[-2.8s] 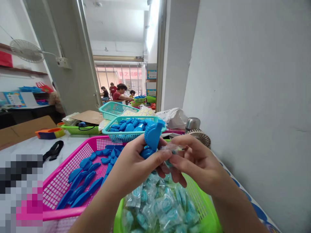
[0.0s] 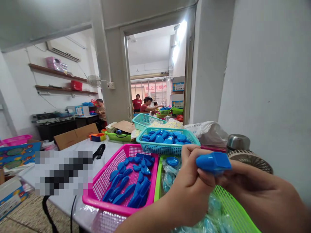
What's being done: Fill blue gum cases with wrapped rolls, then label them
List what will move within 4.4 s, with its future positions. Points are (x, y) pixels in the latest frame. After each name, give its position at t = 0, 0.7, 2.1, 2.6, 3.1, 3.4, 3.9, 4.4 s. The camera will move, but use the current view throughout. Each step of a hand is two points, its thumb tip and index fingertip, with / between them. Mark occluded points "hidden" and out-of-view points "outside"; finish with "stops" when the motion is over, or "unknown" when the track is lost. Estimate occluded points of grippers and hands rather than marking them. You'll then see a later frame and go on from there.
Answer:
blue oval gum case: (213, 162) (190, 157) (216, 173) (221, 168) (209, 159) (207, 160) (158, 133) hidden
left hand: (212, 165)/(224, 169) (203, 156)/(195, 153) (238, 201)/(204, 146) (225, 172)/(196, 144) (211, 162)/(210, 152) (206, 150)/(212, 158) (162, 139)/(158, 137) (139, 185)/(138, 178)
right hand: (213, 174)/(212, 165) (213, 175)/(224, 161) unknown

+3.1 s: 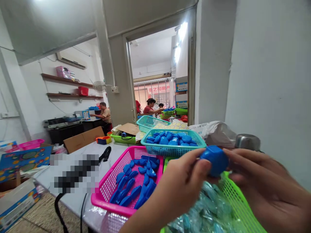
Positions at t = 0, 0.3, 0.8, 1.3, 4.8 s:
blue oval gum case: (214, 161) (211, 161) (161, 135) hidden hidden
left hand: (215, 164)/(215, 153) (209, 151)/(217, 159) (165, 141)/(161, 139) (144, 188)/(143, 180) (185, 145)/(200, 150)

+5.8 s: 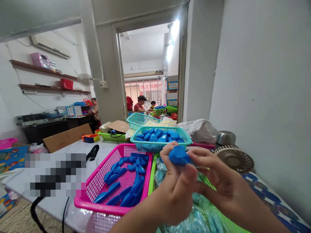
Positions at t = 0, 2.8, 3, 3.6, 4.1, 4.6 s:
blue oval gum case: (180, 156) (170, 165) (177, 171) outside (195, 232) (211, 160)
left hand: (191, 163)/(186, 153) (180, 175)/(169, 148) (186, 182)/(168, 147) (182, 147)/(180, 134) outside/(191, 222) (213, 164)/(195, 144)
right hand: (192, 177)/(188, 163) (193, 171)/(190, 162) (192, 180)/(184, 160) (209, 155)/(208, 145) (229, 167)/(226, 166) (209, 165)/(205, 150)

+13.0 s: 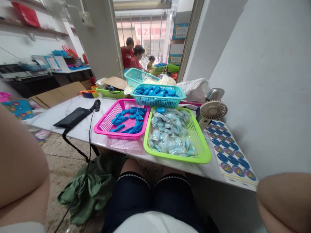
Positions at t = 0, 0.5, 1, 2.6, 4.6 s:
blue oval gum case: hidden hidden hidden (171, 101) (177, 94)

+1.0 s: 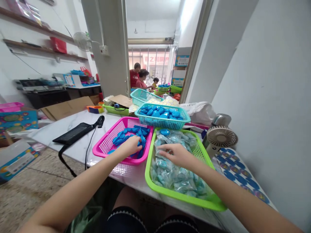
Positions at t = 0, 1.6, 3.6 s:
blue oval gum case: hidden (178, 132) (185, 126)
left hand: (144, 144)/(143, 140) (195, 137)/(195, 115) (175, 122)/(183, 123)
right hand: (159, 152)/(155, 152) (199, 138)/(197, 126) (201, 140)/(190, 136)

